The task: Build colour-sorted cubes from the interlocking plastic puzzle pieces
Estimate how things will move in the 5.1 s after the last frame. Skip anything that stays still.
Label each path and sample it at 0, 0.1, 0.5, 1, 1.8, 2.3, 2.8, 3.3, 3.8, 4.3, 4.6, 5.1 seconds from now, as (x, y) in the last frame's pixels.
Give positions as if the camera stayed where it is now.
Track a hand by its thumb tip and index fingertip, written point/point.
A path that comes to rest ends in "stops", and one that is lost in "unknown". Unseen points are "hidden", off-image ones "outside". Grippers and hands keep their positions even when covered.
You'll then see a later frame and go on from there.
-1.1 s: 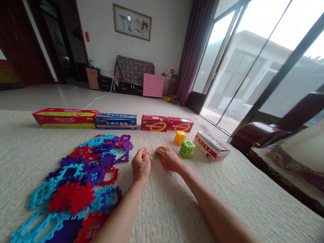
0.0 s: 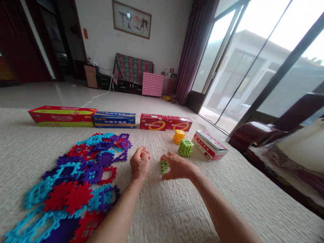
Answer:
green triangular puzzle piece: (165, 167) (164, 167) (169, 156) (164, 158) (165, 166) (184, 142) (185, 144) (188, 143) stops
solid red puzzle pieces: (68, 197) (68, 197) (68, 197) (68, 197) (68, 197) (68, 197) (68, 197) (68, 197) (68, 197) (83, 188) (89, 184) (81, 188)
left hand: (144, 153)/(147, 147) (144, 153)/(147, 147) (145, 153)/(147, 148) (145, 153)/(147, 148) (145, 153)/(148, 148) (146, 152)/(148, 149) (146, 152)/(148, 149) (145, 161)/(150, 157) (64, 170)/(73, 159) (97, 188)/(88, 169) (97, 182)/(98, 167) (78, 179)/(85, 166)
right hand: (165, 177)/(161, 162) (163, 177)/(161, 164) (180, 148)/(174, 142) (171, 161)/(165, 158) (167, 172)/(163, 164) (189, 146)/(179, 140) (191, 148)/(181, 142) (163, 170)/(157, 163) (140, 165)/(137, 161) (138, 167)/(133, 163) (136, 166)/(132, 164) (130, 170)/(124, 168)

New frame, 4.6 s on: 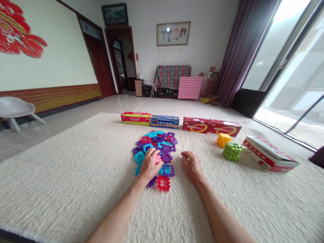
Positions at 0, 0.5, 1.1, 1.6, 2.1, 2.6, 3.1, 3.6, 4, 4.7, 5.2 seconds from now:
solid red puzzle pieces: (157, 160) (154, 161) (162, 158) (186, 149) (193, 154) stops
red frame puzzle piece: hidden hidden hidden hidden hidden (168, 160) (172, 154) (196, 149) stops
red window puzzle piece: (163, 183) (163, 183) (163, 183) (163, 183) (163, 183) (163, 183) (163, 183) (163, 183) (163, 183) (164, 178) (173, 163)
left hand: (160, 161)/(160, 151) (151, 155)/(154, 149) (160, 154)/(161, 147) (154, 153)/(158, 148) (163, 162)/(168, 157) (161, 159)/(163, 157) (160, 158)/(162, 157) (158, 156)/(161, 153) (158, 155)/(161, 153) (154, 181)/(154, 165) (163, 163)/(168, 156)
right hand: (185, 157)/(180, 155) (181, 158)/(177, 156) (166, 159)/(166, 154) (188, 149)/(188, 148) (175, 160)/(170, 155) (170, 164)/(166, 154) (175, 161)/(173, 150) (177, 156)/(174, 151) (164, 171)/(163, 161) (165, 186)/(161, 171) (174, 167)/(169, 156)

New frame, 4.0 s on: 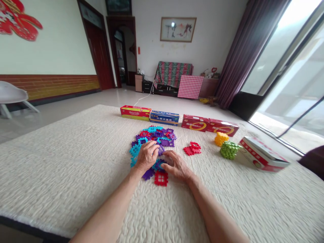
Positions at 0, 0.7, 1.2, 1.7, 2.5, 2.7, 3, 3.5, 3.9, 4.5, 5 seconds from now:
red window puzzle piece: (161, 178) (163, 171) (172, 157) (170, 156) (195, 147) hidden hidden hidden hidden hidden hidden
red frame puzzle piece: hidden hidden hidden hidden hidden hidden hidden (146, 133) (146, 133) (150, 138) (150, 137)
left hand: (157, 149)/(161, 147) (153, 174)/(153, 158) (162, 157)/(167, 151) (162, 156)/(167, 151) (165, 156)/(168, 151) (169, 158)/(171, 152) (158, 147)/(159, 140) (154, 142)/(157, 140) (152, 141)/(154, 141) (151, 145)/(153, 141) (150, 137)/(151, 136)
right hand: (163, 165)/(162, 155) (164, 179)/(160, 164) (173, 161)/(168, 151) (174, 160)/(171, 150) (197, 146)/(202, 140) (183, 150)/(182, 142) (168, 161)/(164, 151) stops

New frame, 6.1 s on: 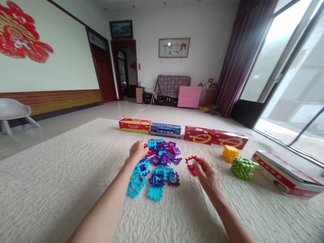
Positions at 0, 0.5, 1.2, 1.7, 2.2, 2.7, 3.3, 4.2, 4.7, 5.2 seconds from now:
red frame puzzle piece: (192, 163) (204, 165) (204, 165) (204, 165) (204, 165) (204, 165) hidden hidden hidden hidden
red puzzle pieces: (150, 153) (150, 152) (150, 151) (157, 153) (166, 155) (178, 163) (202, 167) (198, 167) stops
light blue puzzle piece: hidden hidden hidden hidden hidden (161, 142) (161, 140) (159, 149) stops
right hand: (195, 162)/(195, 160) (204, 165)/(204, 157) (187, 172)/(181, 167) (187, 173)/(181, 168) (184, 173)/(183, 161) (185, 170)/(181, 163) (211, 164)/(214, 159) (209, 165)/(210, 158) (209, 165)/(208, 159) (209, 165)/(207, 159)

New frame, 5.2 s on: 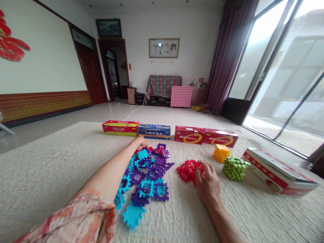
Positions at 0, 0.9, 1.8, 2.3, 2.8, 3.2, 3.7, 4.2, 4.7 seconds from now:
red square puzzle piece: (147, 149) hidden (165, 139) (174, 164) (174, 164) (174, 164) (178, 160) hidden hidden
small red puzzle piece: (159, 151) (159, 151) (160, 151) (161, 151) (160, 150) (175, 151) hidden hidden hidden
right hand: (199, 169)/(197, 162) (199, 169)/(196, 163) (202, 167)/(200, 160) (191, 169)/(191, 163) stops

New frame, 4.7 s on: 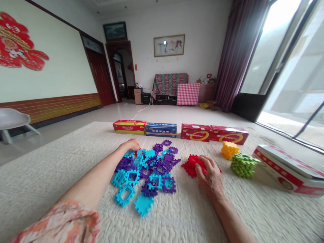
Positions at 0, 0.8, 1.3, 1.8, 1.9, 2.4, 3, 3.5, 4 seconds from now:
red frame puzzle piece: hidden (151, 141) (193, 162) (193, 162) (193, 162) hidden hidden hidden hidden
bunch of red puzzle pieces: (195, 166) (195, 166) (195, 166) (197, 165) (198, 165) (202, 170) (196, 169) (196, 173) (197, 173)
right hand: (198, 164)/(197, 158) (203, 162)/(202, 157) (195, 165)/(196, 158) (191, 168)/(194, 158) (192, 168)/(194, 159) (207, 159)/(207, 154) (200, 164)/(198, 158) (203, 167)/(199, 163) (205, 166)/(200, 162)

